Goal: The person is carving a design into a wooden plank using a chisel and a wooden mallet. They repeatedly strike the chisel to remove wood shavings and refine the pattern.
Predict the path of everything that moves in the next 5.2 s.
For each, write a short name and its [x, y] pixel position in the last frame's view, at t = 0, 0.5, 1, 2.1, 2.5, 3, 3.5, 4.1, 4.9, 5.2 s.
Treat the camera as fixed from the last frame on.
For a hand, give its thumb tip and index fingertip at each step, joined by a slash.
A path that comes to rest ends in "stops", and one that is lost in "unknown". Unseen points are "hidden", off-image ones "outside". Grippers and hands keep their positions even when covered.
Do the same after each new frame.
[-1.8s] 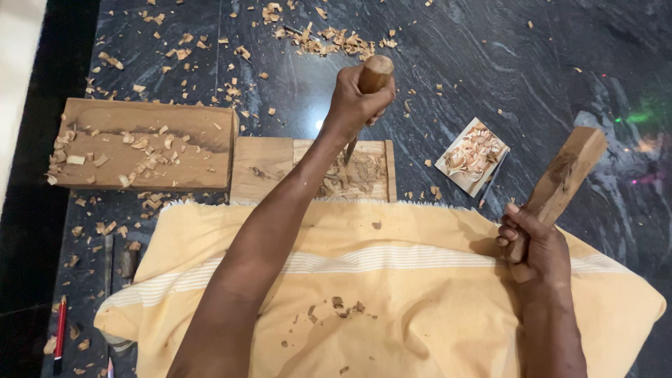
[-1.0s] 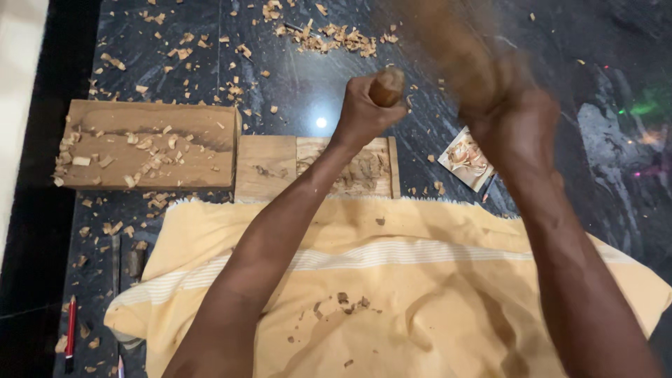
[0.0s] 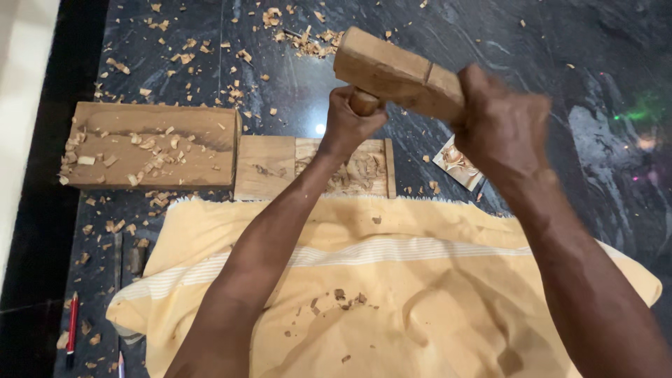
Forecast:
wooden-handled chisel: [362, 105] [357, 97] [384, 114] [376, 110] [367, 114] [368, 104] [379, 114] [372, 119] [389, 127] [399, 136]
wooden block mallet: [410, 82] [511, 69] [610, 60] [525, 96] [418, 97] [504, 103] [545, 99] [446, 118] [576, 118] [473, 121]
left hand: [386, 109]/[385, 104] [378, 98]/[374, 99] [401, 124]/[404, 109] [399, 116]/[396, 112] [390, 121]/[387, 116] [393, 107]/[392, 104] [400, 122]/[398, 116] [396, 127]/[394, 122] [408, 139]/[407, 133] [415, 149]/[417, 137]
right hand: [458, 107]/[470, 85] [499, 131]/[534, 106] [532, 106]/[589, 67] [502, 155]/[544, 144] [463, 126]/[481, 105] [491, 161]/[534, 147] [514, 158]/[563, 145] [474, 165]/[497, 143] [521, 170]/[571, 158] [482, 157]/[504, 153]

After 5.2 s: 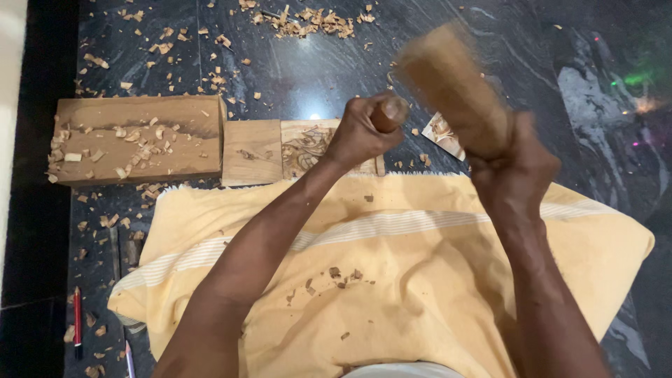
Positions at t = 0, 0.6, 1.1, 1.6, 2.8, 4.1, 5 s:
wooden-handled chisel: [386, 117] [340, 86] [285, 117] [288, 124] [313, 127] [309, 120] [298, 135]
wooden block mallet: [460, 94] [493, 130] [512, 143] [507, 144] [396, 84] [523, 84] [344, 102]
left hand: [403, 129]/[405, 116] [375, 72]/[368, 54] [291, 78]/[284, 77] [291, 97]/[291, 93] [342, 124]/[338, 120] [329, 105]/[330, 98] [329, 121]/[312, 111]
right hand: [472, 132]/[493, 126] [463, 176]/[493, 159] [460, 188]/[485, 177] [458, 190]/[482, 181] [421, 133]/[452, 104] [480, 136]/[530, 112] [403, 107]/[409, 93]

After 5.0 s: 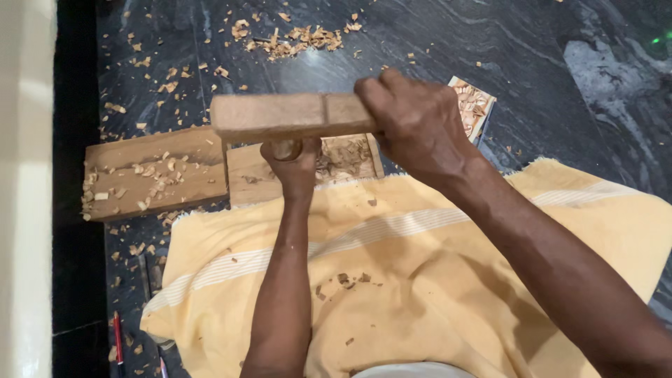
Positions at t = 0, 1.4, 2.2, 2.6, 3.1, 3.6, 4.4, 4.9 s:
wooden-handled chisel: [288, 149] [285, 141] [275, 126] [288, 125] [241, 104] [250, 179] [274, 93] [295, 91]
wooden block mallet: [310, 116] [307, 113] [344, 36] [317, 91] [441, 138] [382, 116] [407, 115] [488, 111]
left hand: [315, 131]/[298, 125] [312, 119]/[280, 111] [294, 107]/[290, 102] [315, 109]/[306, 108] [266, 91]/[260, 80] [304, 198]/[294, 162] [300, 107]/[270, 56] [317, 60]/[297, 41]
right hand: [370, 110]/[370, 96] [374, 106]/[369, 95] [399, 75]/[421, 39] [385, 99]/[373, 76] [416, 181]/[430, 170] [364, 157]/[379, 141] [384, 154]/[394, 149] [455, 151]/[464, 146]

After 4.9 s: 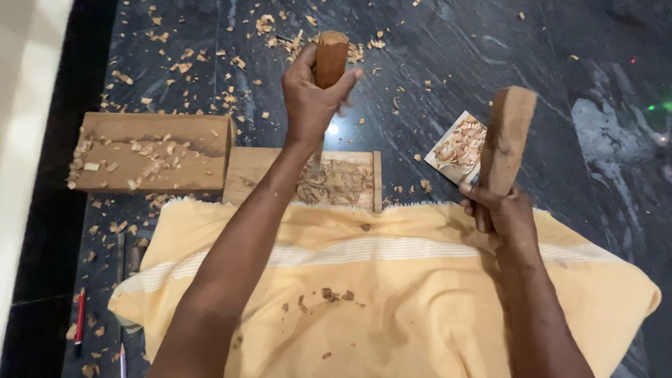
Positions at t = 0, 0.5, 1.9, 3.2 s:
wooden-handled chisel: [324, 94] [409, 88] [409, 124] [396, 103]
wooden block mallet: [503, 155] [508, 144] [515, 134] [506, 28]
left hand: [355, 69]/[338, 46] [447, 108]/[424, 66] [439, 115]/[430, 99] [417, 89]/[408, 72]
right hand: [464, 186]/[472, 184] [470, 180]/[480, 178] [475, 169]/[481, 170] [461, 92]/[489, 75]

